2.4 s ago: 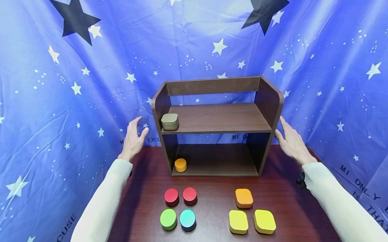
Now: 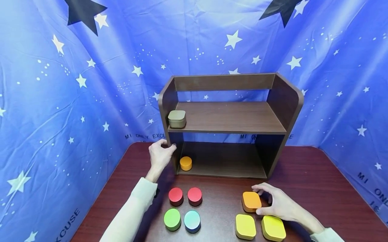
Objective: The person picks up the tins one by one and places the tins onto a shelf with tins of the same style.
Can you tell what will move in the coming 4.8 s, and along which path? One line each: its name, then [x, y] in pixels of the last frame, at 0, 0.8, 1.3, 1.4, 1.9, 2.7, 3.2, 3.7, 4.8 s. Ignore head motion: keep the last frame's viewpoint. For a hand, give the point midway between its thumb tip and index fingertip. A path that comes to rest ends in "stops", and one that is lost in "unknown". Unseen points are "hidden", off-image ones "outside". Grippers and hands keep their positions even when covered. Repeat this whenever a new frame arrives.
orange square tin: [252, 202] [251, 201] [251, 201] [251, 200] [249, 193] [238, 183] [232, 175] [225, 166] [215, 143]
right hand: [257, 201] [255, 203] [254, 203] [254, 202] [253, 195] [242, 185] [235, 177] [228, 167] [219, 143]

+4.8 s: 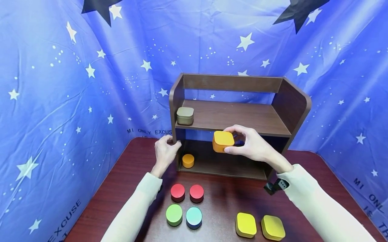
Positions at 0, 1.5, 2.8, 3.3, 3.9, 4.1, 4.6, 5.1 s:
orange square tin: [223, 141] [210, 119] stops
right hand: [227, 142] [214, 119] [212, 118] [215, 119] [230, 122] [238, 124] [256, 136] [272, 148]

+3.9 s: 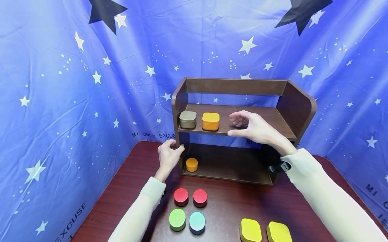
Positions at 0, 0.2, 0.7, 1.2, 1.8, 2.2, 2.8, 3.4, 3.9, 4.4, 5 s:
right hand: [233, 125] [240, 127] [259, 139] [276, 151] [282, 173] [287, 190] [286, 212] [285, 223] [281, 229] [279, 230] [281, 233]

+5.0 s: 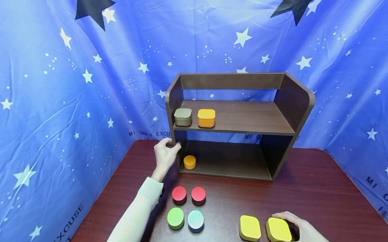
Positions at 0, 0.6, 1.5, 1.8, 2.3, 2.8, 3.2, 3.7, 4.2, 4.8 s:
yellow square tin: [278, 230] [279, 230] [276, 226] [274, 224] [268, 216] [261, 204] [257, 192] [252, 181] [251, 166] [250, 149]
right hand: [280, 230] [278, 229] [277, 226] [275, 224] [269, 217] [261, 206] [257, 194] [253, 183] [251, 168] [250, 150]

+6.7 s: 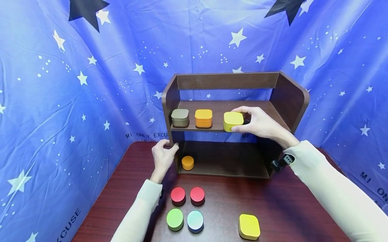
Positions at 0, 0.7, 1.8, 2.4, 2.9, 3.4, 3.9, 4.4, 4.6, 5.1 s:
right hand: [235, 122] [231, 119] [231, 120] [231, 120] [237, 118] [246, 121] [256, 126] [263, 132] [266, 137] [270, 154]

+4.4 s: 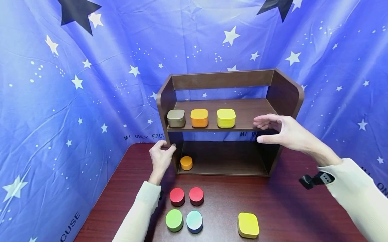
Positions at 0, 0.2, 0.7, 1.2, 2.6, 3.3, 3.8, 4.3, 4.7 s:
right hand: [259, 130] [262, 135] [266, 152] [268, 169] [265, 207] [262, 216] [260, 219] [257, 223] [255, 224]

